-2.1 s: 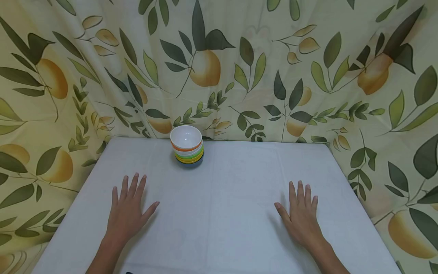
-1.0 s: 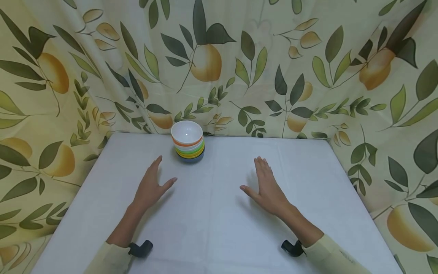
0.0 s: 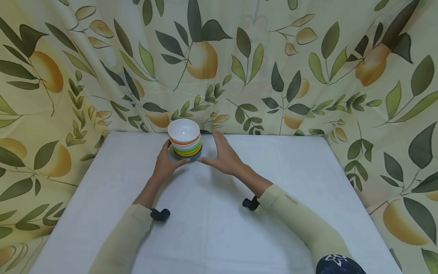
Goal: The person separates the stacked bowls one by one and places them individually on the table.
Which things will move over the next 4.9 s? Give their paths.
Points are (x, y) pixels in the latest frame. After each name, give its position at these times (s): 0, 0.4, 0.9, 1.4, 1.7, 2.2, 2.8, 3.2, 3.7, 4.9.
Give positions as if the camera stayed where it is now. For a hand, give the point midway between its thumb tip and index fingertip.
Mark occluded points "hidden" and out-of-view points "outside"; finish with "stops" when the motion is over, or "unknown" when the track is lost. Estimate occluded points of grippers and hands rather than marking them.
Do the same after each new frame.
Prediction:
white bowl: (183, 131) (183, 131) (183, 130) (183, 130) (183, 128) (182, 124) (192, 119) (200, 119) (207, 124) (217, 140)
right hand: (213, 143) (201, 132) (194, 128) (192, 132) (193, 130) (192, 125) (202, 120) (210, 119) (217, 124) (226, 140)

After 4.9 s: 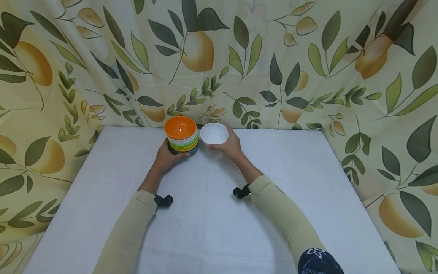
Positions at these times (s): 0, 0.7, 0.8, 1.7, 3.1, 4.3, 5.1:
white bowl: (214, 135) (216, 139) (215, 139) (209, 144) (207, 143) (208, 148) (205, 148)
right hand: (223, 135) (224, 141) (224, 140) (223, 142) (227, 141) (228, 141) (215, 129)

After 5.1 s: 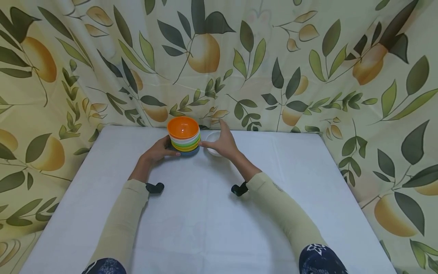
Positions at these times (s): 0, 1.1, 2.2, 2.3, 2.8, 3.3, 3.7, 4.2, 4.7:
orange bowl: (183, 128) (183, 128) (183, 126) (183, 126) (184, 121) (189, 119) (197, 118) (208, 122) (218, 126)
right hand: (217, 129) (194, 128) (192, 125) (192, 124) (192, 120) (198, 119) (207, 117) (218, 121) (228, 125)

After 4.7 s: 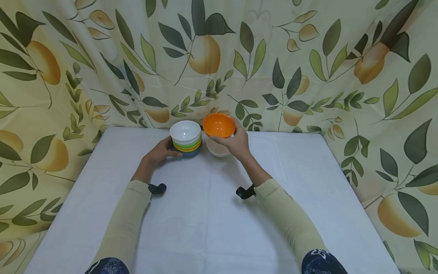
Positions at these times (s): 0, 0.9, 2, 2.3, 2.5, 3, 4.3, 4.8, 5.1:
orange bowl: (219, 126) (236, 133) (248, 140) (250, 142) (252, 143) stops
right hand: (229, 125) (247, 132) (256, 140) (259, 142) (260, 143) (262, 145) (264, 146) (264, 138) (253, 132)

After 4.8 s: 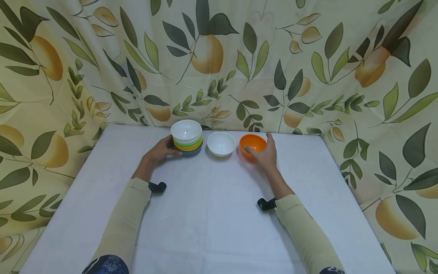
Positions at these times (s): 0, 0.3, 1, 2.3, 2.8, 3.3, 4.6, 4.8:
white bowl: (186, 131) (186, 131) (186, 131) (185, 131) (185, 130) (184, 128) (199, 122) (204, 123)
right hand: (265, 138) (254, 133) (216, 124) (196, 130) (195, 129) (194, 128) (209, 121) (213, 122)

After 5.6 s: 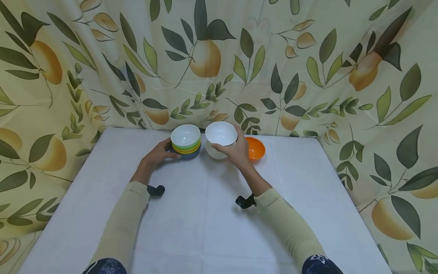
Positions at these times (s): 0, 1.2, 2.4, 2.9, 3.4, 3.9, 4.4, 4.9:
white bowl: (221, 135) (244, 137) (276, 139) (280, 143) (282, 147) stops
right hand: (229, 133) (251, 138) (284, 139) (289, 143) (291, 147) stops

